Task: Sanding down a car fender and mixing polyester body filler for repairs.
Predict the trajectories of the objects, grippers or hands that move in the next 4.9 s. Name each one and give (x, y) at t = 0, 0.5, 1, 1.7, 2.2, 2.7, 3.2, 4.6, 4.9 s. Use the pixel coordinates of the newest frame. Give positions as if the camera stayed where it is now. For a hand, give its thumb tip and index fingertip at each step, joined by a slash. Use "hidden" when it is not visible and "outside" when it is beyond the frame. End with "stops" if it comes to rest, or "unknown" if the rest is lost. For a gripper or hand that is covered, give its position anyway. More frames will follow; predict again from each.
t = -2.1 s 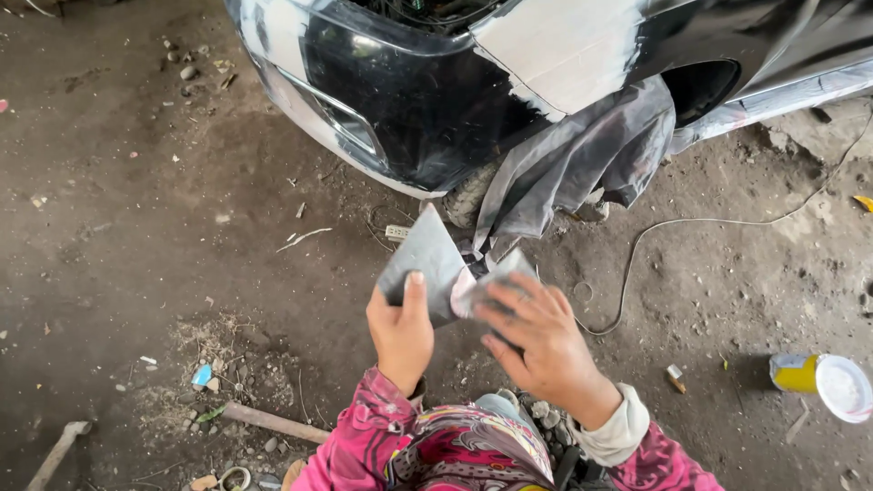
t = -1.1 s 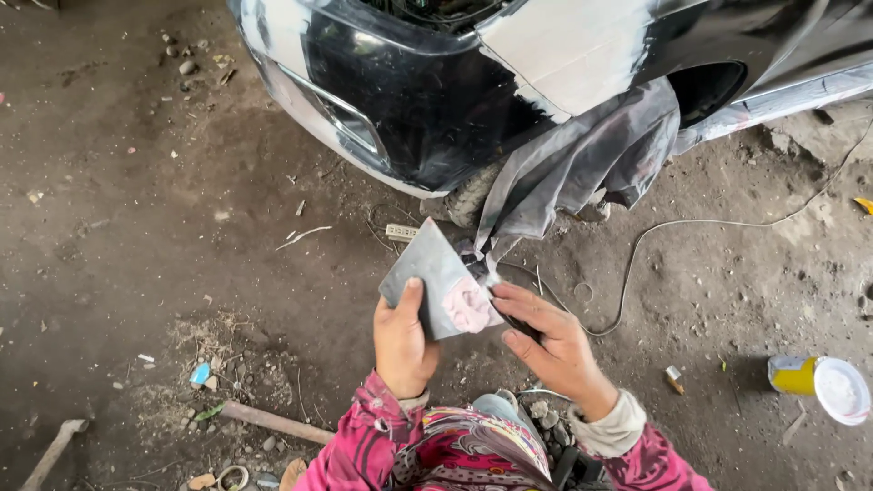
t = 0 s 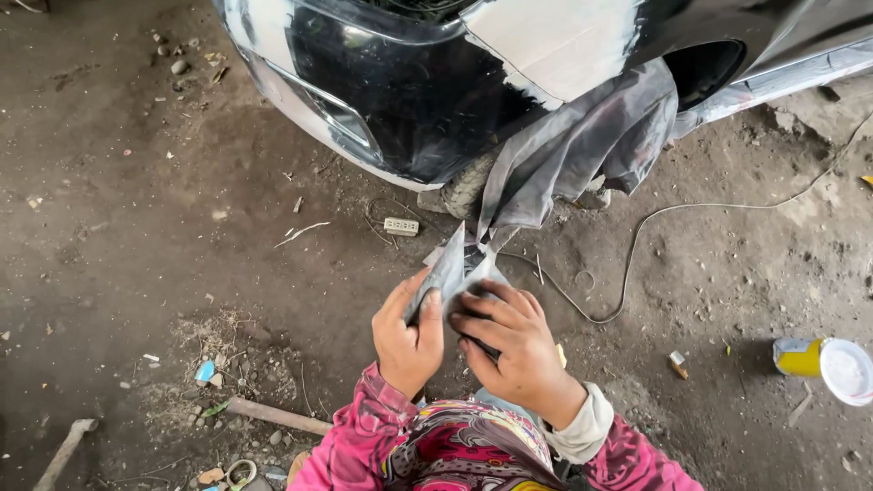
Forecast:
large metal putty scraper: (439, 277) (421, 282) (426, 272) (429, 282) (437, 275) (426, 277) (436, 281) (425, 266) (428, 265)
small metal putty spreader: (479, 293) (501, 305) (487, 295) (495, 305) (477, 304) (517, 288) (499, 304) (496, 279) (487, 288)
left hand: (430, 293)/(430, 271) (401, 283)/(402, 268) (419, 286)/(419, 279) (407, 281)/(413, 271) (423, 293)/(419, 273) (405, 279)/(407, 266) (414, 281)/(416, 271) (416, 276)/(413, 267) (419, 279)/(419, 274)
right hand: (468, 343)/(457, 320) (503, 325)/(492, 296) (479, 343)/(470, 315) (491, 334)/(486, 303) (470, 353)/(460, 330) (506, 322)/(500, 297) (501, 331)/(492, 298) (483, 337)/(474, 312) (478, 340)/(470, 315)

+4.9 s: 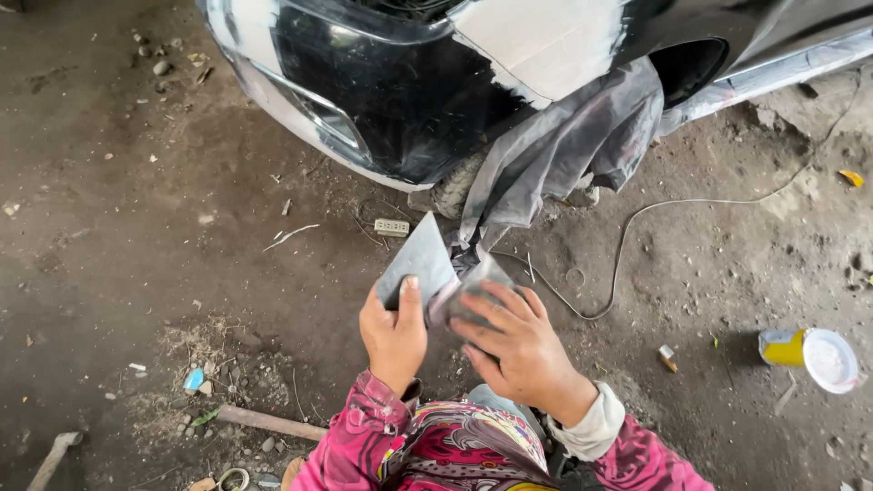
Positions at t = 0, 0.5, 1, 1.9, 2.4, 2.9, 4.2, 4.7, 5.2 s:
large metal putty scraper: (419, 269) (424, 282) (441, 280) (424, 267) (444, 286) (427, 279) (428, 282) (456, 291) (430, 295)
small metal putty spreader: (480, 289) (487, 310) (476, 302) (493, 289) (492, 285) (502, 300) (502, 310) (488, 322) (525, 301)
left hand: (411, 284)/(411, 278) (399, 281)/(404, 270) (429, 298)/(426, 277) (411, 288)/(406, 274) (433, 307)/(427, 283) (406, 276)/(407, 256) (408, 279)/(411, 266) (440, 309)/(438, 283) (415, 298)/(416, 280)
right hand: (474, 342)/(465, 318) (488, 347)/(476, 310) (469, 355)/(459, 331) (491, 341)/(480, 312) (483, 337)/(473, 310) (512, 325)/(498, 300) (507, 329)/(495, 295) (482, 360)/(468, 340) (514, 344)/(505, 315)

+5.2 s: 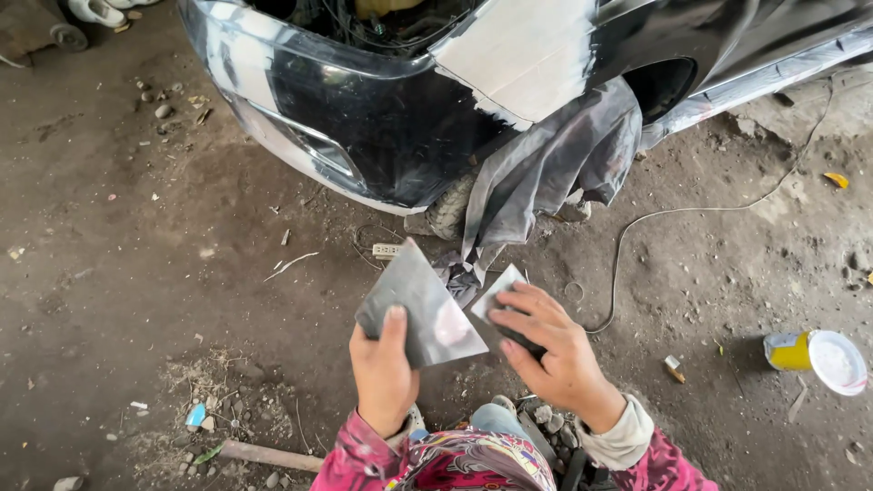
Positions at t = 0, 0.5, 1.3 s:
large metal putty scraper: (416, 308) (414, 296) (420, 286)
small metal putty spreader: (507, 307) (467, 333) (471, 327)
right hand: (500, 350)/(490, 322) (473, 386)/(457, 363) (474, 375)/(461, 351)

